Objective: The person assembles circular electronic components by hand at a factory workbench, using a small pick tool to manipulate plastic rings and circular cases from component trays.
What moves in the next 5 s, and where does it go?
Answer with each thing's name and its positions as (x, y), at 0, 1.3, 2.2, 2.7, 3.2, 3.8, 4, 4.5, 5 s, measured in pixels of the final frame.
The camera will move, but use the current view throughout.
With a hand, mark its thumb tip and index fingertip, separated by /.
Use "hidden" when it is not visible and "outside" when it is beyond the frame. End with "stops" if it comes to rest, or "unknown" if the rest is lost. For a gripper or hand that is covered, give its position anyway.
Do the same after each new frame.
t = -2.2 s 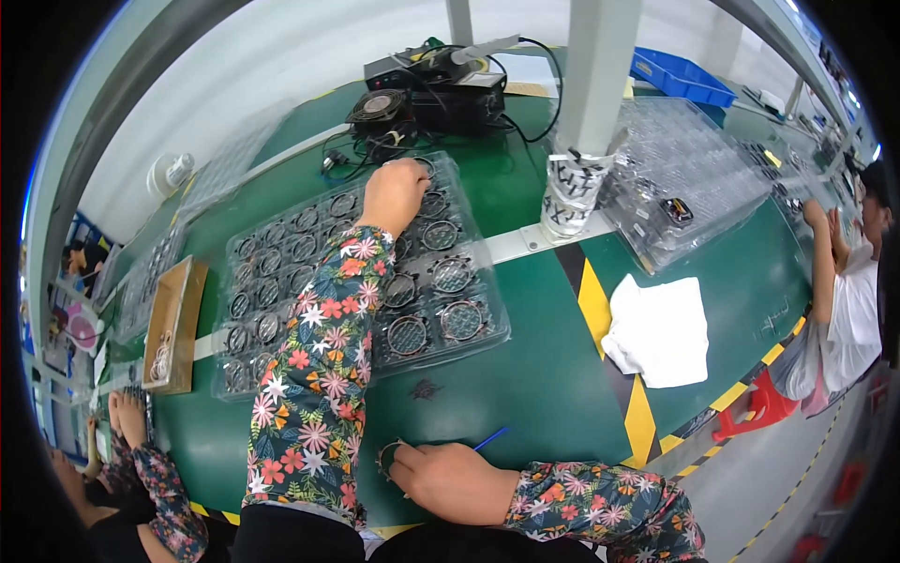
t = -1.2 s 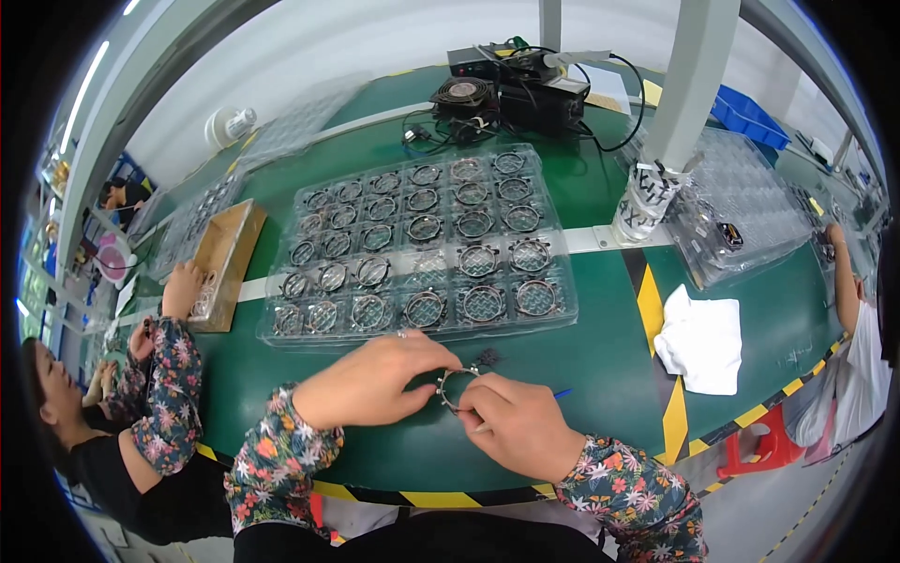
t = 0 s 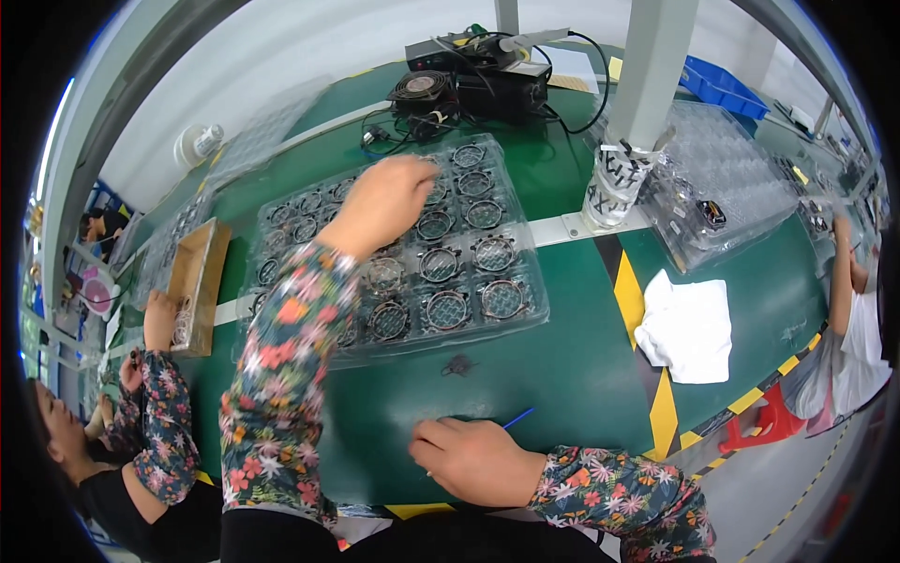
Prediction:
left hand: (442, 189)/(445, 174) (471, 173)/(476, 162) (262, 322)/(248, 306) (275, 317)/(266, 299) (286, 315)/(274, 295) (285, 324)/(278, 302) (284, 321)/(280, 302) (276, 313)/(272, 289) (270, 304)/(268, 286)
right hand: (443, 465)/(432, 451) (441, 462)/(438, 451) (442, 444)/(442, 419) (568, 330)/(580, 332) (580, 266)/(589, 249) (575, 276)/(573, 236) (579, 273)/(575, 235) (580, 255)/(578, 214) (571, 212)/(554, 210)

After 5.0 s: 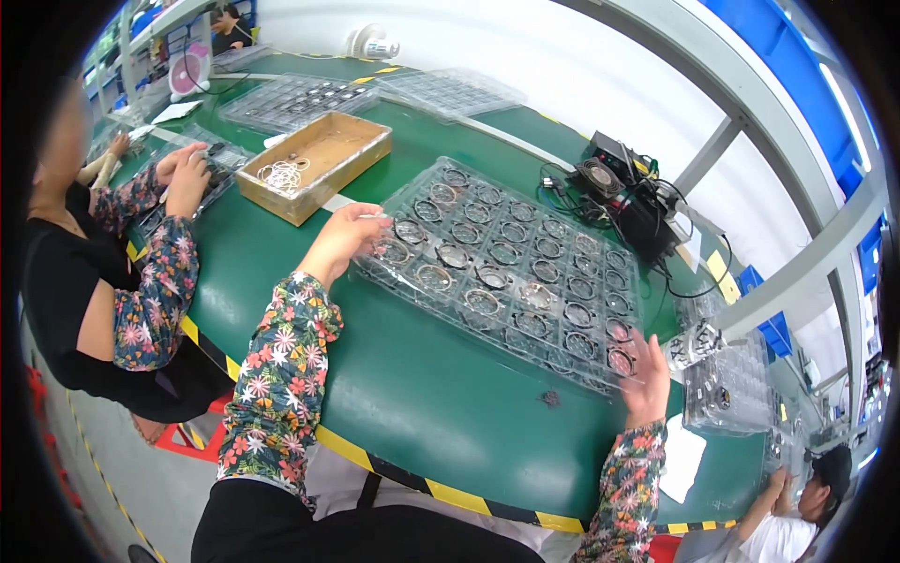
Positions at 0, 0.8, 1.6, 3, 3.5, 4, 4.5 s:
clear plastic tray of rings: (515, 267) (519, 272) (473, 240) (394, 231) (372, 227) (428, 245) (430, 340)
left hand: (385, 230)/(388, 213) (396, 224)/(400, 205) (322, 209)/(331, 187) (250, 221)/(281, 195) (250, 220)/(288, 196) (265, 206)/(315, 182) (260, 227)/(300, 213)
right hand: (657, 342)/(638, 332) (654, 354)/(658, 317) (630, 338)/(639, 289) (494, 311)/(504, 266) (508, 325)/(518, 276) (544, 351)/(550, 298) (568, 448)/(566, 375)

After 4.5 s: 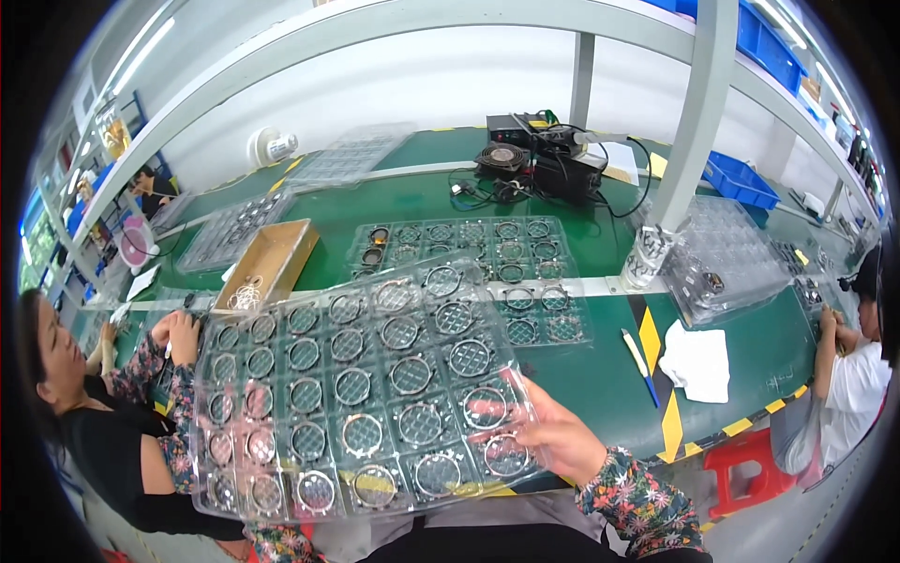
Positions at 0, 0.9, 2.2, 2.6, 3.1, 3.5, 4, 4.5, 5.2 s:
clear plastic tray of rings: (352, 387) (349, 462) (247, 397) (166, 328) stops
round case with gold part: (378, 236) (378, 236) (378, 236) (378, 236) (378, 236) (392, 235) (372, 235) (385, 232) (404, 354)
left hand: (233, 351)/(254, 329) (210, 433)/(220, 426) (287, 487)/(299, 469) (304, 487)/(316, 478) (389, 345)/(390, 340) (384, 254)/(378, 247) (374, 232)/(368, 239) (388, 227)/(379, 234) (401, 347)/(406, 345)
right hand: (522, 440)/(505, 368) (503, 513)/(496, 447) (391, 529)/(372, 506) (418, 481)/(408, 475) (423, 483)/(414, 481) (420, 486)/(412, 482) (413, 482)/(407, 479) (408, 478)/(401, 474) (425, 453)/(415, 449)

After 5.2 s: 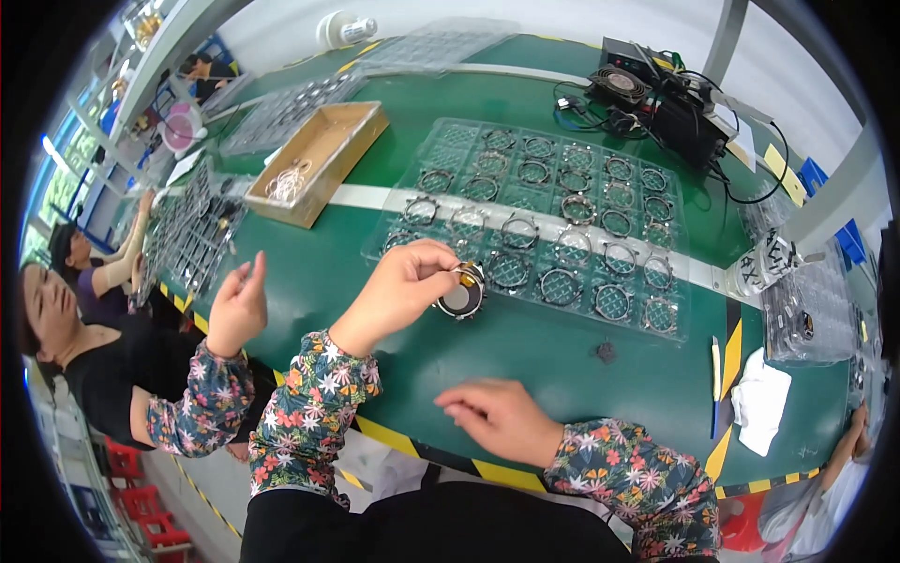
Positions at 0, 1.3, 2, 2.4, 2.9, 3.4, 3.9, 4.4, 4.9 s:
blue and cream pick tool: (716, 384) (716, 384) (716, 384) (716, 384) (704, 374) (704, 375) (669, 357) (481, 404) (500, 406)
round case with gold part: (460, 291) hidden (295, 289) (295, 289) hidden hidden hidden hidden hidden
left hand: (457, 279)/(464, 277) (323, 323)/(313, 322) (372, 382)/(365, 361) (387, 235)/(389, 206) (380, 241)/(388, 214) (381, 243)/(386, 219) (392, 242)/(393, 229) (430, 198)/(439, 186) (444, 201)/(451, 197)
right hand: (456, 413)/(445, 405) (468, 405)/(457, 396) (536, 370)/(528, 360) (673, 331)/(676, 315) (712, 371)/(725, 354) (714, 389)/(719, 371) (677, 367)/(678, 346) (464, 417)/(455, 398) (476, 421)/(466, 403)

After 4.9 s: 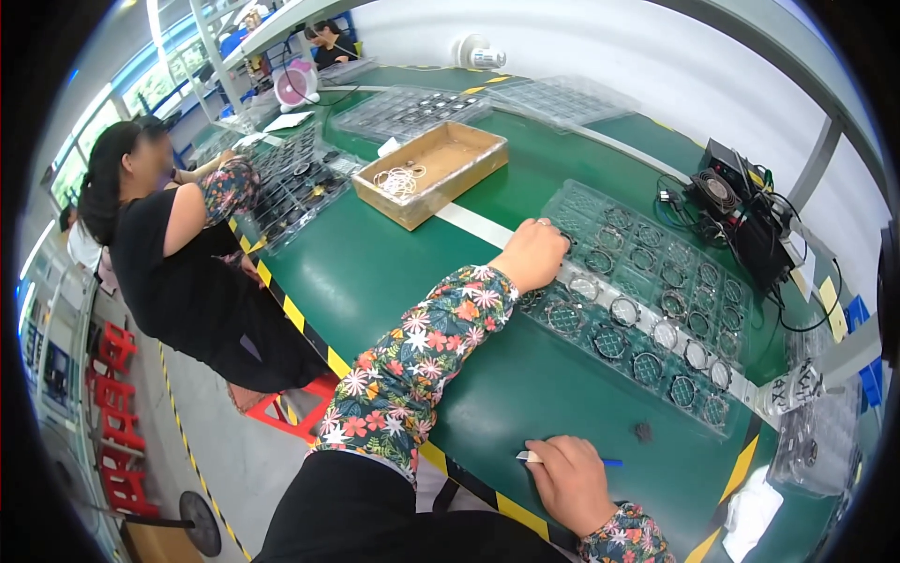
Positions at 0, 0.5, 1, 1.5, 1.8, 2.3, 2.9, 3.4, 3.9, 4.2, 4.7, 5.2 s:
blue and cream pick tool: (570, 459) (572, 457) (569, 460) (575, 457) (575, 456) (573, 456) (551, 473) (546, 468) (549, 467) (550, 467) (551, 466) (563, 468)
stack of dark case rings: (562, 242) (550, 247) (541, 263) (523, 290) (521, 287) (524, 277) (593, 406) (585, 399) stops
left hand: (554, 257)/(560, 255) (547, 255)/(551, 249) (535, 280)/(532, 272) (515, 314)/(513, 300) (506, 310)/(508, 290) (518, 307)/(522, 289) (586, 408)/(595, 400) (650, 299)/(652, 298) (658, 291)/(658, 288) (647, 298)/(651, 288) (663, 290)/(656, 283) (665, 296)/(663, 293)
right hand: (537, 467)/(537, 449) (531, 463)/(533, 449) (532, 462)/(531, 449) (532, 463)/(531, 450) (527, 460)/(527, 447) (524, 461)/(524, 446) (502, 484)/(502, 469) (495, 478)/(495, 460) (497, 475)/(502, 465) (497, 473)/(505, 467) (496, 474)/(505, 467) (506, 475)/(511, 459)

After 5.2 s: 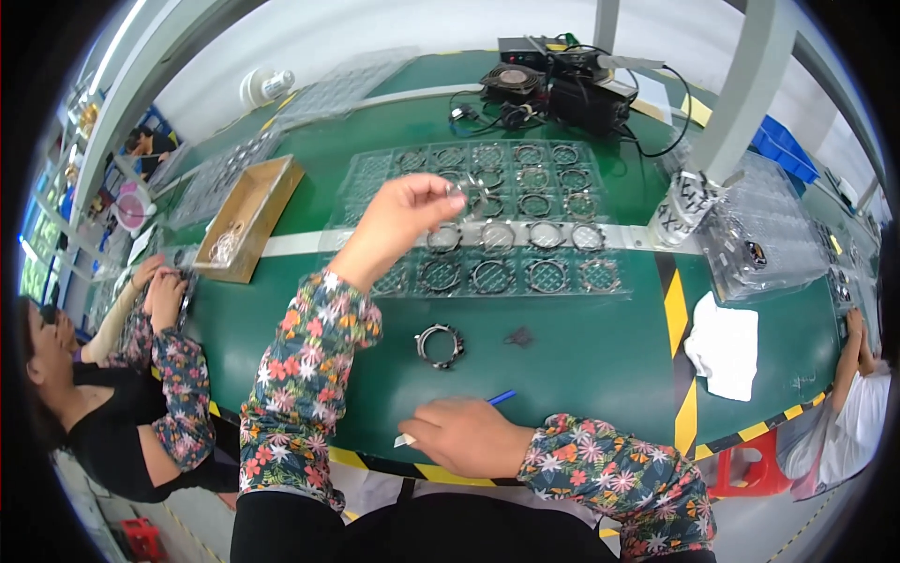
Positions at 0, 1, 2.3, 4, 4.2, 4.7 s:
blue and cream pick tool: (457, 418) (529, 370) (537, 363) (531, 364) (538, 359) (524, 377)
dark metal case ring: (468, 196) hidden (502, 386) (493, 383) stops
left hand: (463, 208)/(463, 207) (506, 390)/(507, 382) (464, 379)/(488, 333) (497, 406)/(495, 358) stops
right hand: (421, 449)/(415, 433) (524, 366)/(516, 357) (518, 364)/(520, 357) (509, 363)/(503, 359) (516, 360)/(509, 358) (505, 384)/(497, 369)

